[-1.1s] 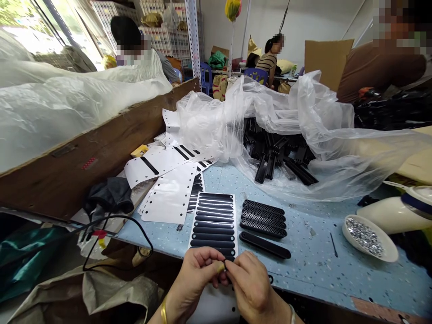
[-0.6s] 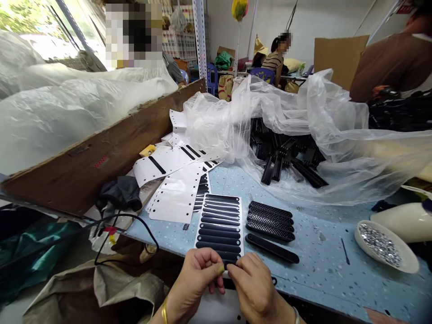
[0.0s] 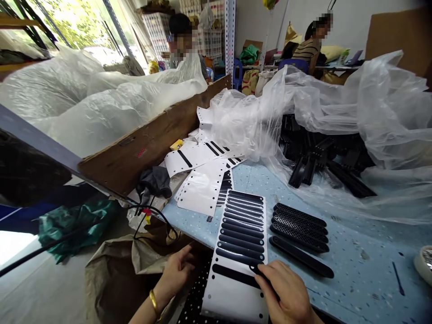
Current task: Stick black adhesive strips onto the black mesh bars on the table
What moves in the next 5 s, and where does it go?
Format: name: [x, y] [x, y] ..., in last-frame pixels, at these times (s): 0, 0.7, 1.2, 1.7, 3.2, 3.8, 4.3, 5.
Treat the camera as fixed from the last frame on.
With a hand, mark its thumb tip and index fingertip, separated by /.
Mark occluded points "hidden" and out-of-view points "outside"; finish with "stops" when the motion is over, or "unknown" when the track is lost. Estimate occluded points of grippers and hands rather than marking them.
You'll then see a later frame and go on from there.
black adhesive strip: [265, 280] [301, 270] [315, 251] [325, 245] [301, 232] [295, 231] stops
black mesh bar: [299, 241] [299, 241] [299, 241] [299, 241] [296, 235] [292, 236] stops
left hand: [196, 263]/[197, 253] [287, 249]/[278, 259] [277, 233]/[266, 237] [276, 238]/[274, 239] [276, 226]/[282, 223] stops
right hand: [265, 276]/[257, 271] [306, 281]/[300, 264] [347, 278]/[338, 263] [334, 253]/[326, 247] [321, 242]/[311, 237] [313, 240]/[305, 238] stops

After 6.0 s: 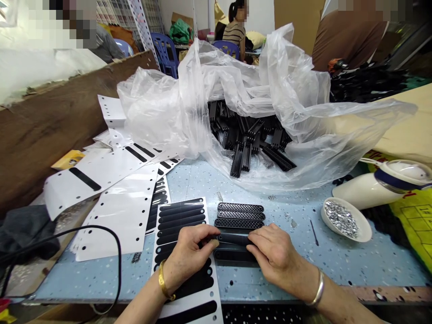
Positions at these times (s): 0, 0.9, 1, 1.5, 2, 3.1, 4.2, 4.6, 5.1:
left hand: [217, 240]/[222, 235] [217, 240]/[223, 231] [216, 240]/[223, 232] [217, 238]/[223, 234] [220, 239]/[226, 239] [221, 240]/[226, 241] [220, 242]/[224, 240] [220, 246]/[226, 242] [219, 247]/[226, 243]
right hand: [252, 242]/[246, 243] [252, 242]/[247, 246] [252, 243]/[248, 247] [252, 243]/[252, 251] [251, 243]/[251, 247] [259, 242]/[251, 239] [265, 233]/[267, 246] [244, 243]/[244, 241] [233, 241]/[236, 245]

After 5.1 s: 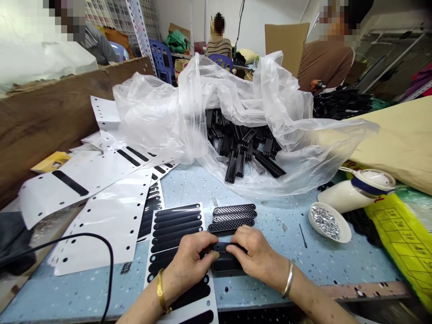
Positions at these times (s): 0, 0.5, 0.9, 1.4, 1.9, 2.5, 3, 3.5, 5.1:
white backing sheet of black strips: [173, 248] [173, 248] [173, 248] [173, 248] [173, 248] [173, 248] [172, 292] [178, 296] [183, 217]
black adhesive strip: [228, 247] [227, 246] [223, 248] [231, 249] [239, 251] stops
black adhesive strip: hidden hidden hidden hidden hidden [172, 302] [172, 302] outside hidden
black mesh bar: [227, 250] [227, 249] [223, 251] [231, 252] [239, 254] stops
left hand: [215, 253]/[222, 249] [214, 252]/[221, 246] [212, 253]/[221, 250] [211, 251]/[218, 253] [213, 253]/[218, 251] [178, 258]/[183, 253] outside outside unknown
right hand: [229, 246]/[232, 250] [228, 240]/[229, 249] [224, 239]/[227, 252] [217, 241]/[223, 250] [247, 237]/[248, 245] [250, 256]/[246, 247] outside/[158, 317] outside unknown

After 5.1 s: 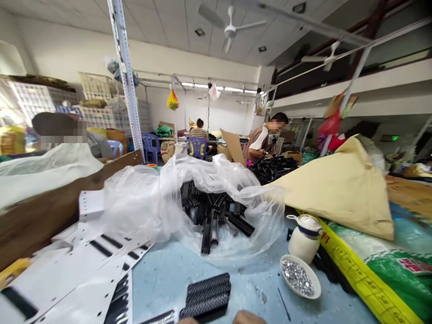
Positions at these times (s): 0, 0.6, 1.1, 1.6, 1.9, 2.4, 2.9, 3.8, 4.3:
white backing sheet of black strips: [159, 319] [159, 319] outside outside stops
black adhesive strip: hidden hidden [240, 306] [233, 295] [238, 315] [222, 322] [220, 323] outside outside
black mesh bar: [204, 308] [204, 308] [204, 308] [204, 308] [208, 321] outside stops

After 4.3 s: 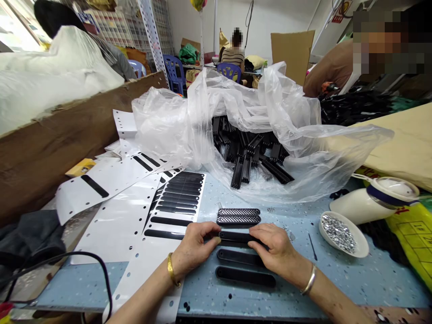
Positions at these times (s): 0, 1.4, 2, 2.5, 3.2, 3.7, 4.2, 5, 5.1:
black mesh bar: [238, 243] [239, 242] [240, 241] [240, 241] [243, 239] stops
right hand: [252, 240]/[247, 238] [251, 241]/[248, 239] [251, 239]/[247, 237] [251, 240]/[247, 237] [253, 240]/[248, 233] [255, 239]/[248, 233] [256, 243]/[250, 232] [257, 237]/[261, 235] [258, 235]/[261, 238]

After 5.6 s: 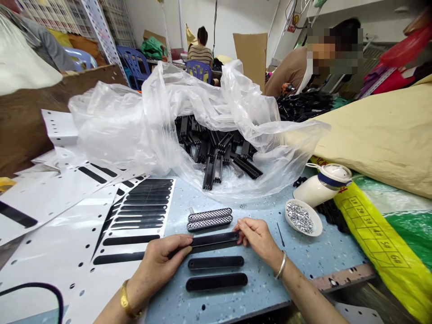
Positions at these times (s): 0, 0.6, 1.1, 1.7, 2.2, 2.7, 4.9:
black adhesive strip: [214, 238] [213, 238] [214, 239] [211, 240] [208, 242] [206, 244] [217, 254]
black mesh bar: [214, 247] [213, 246] [214, 247] [211, 247] [208, 249] [206, 250] [217, 258]
right hand: [238, 220]/[235, 234] [234, 234]/[235, 238] [239, 224]/[235, 233] [230, 228]/[234, 239] [220, 236]/[222, 241] [210, 237]/[216, 242] outside

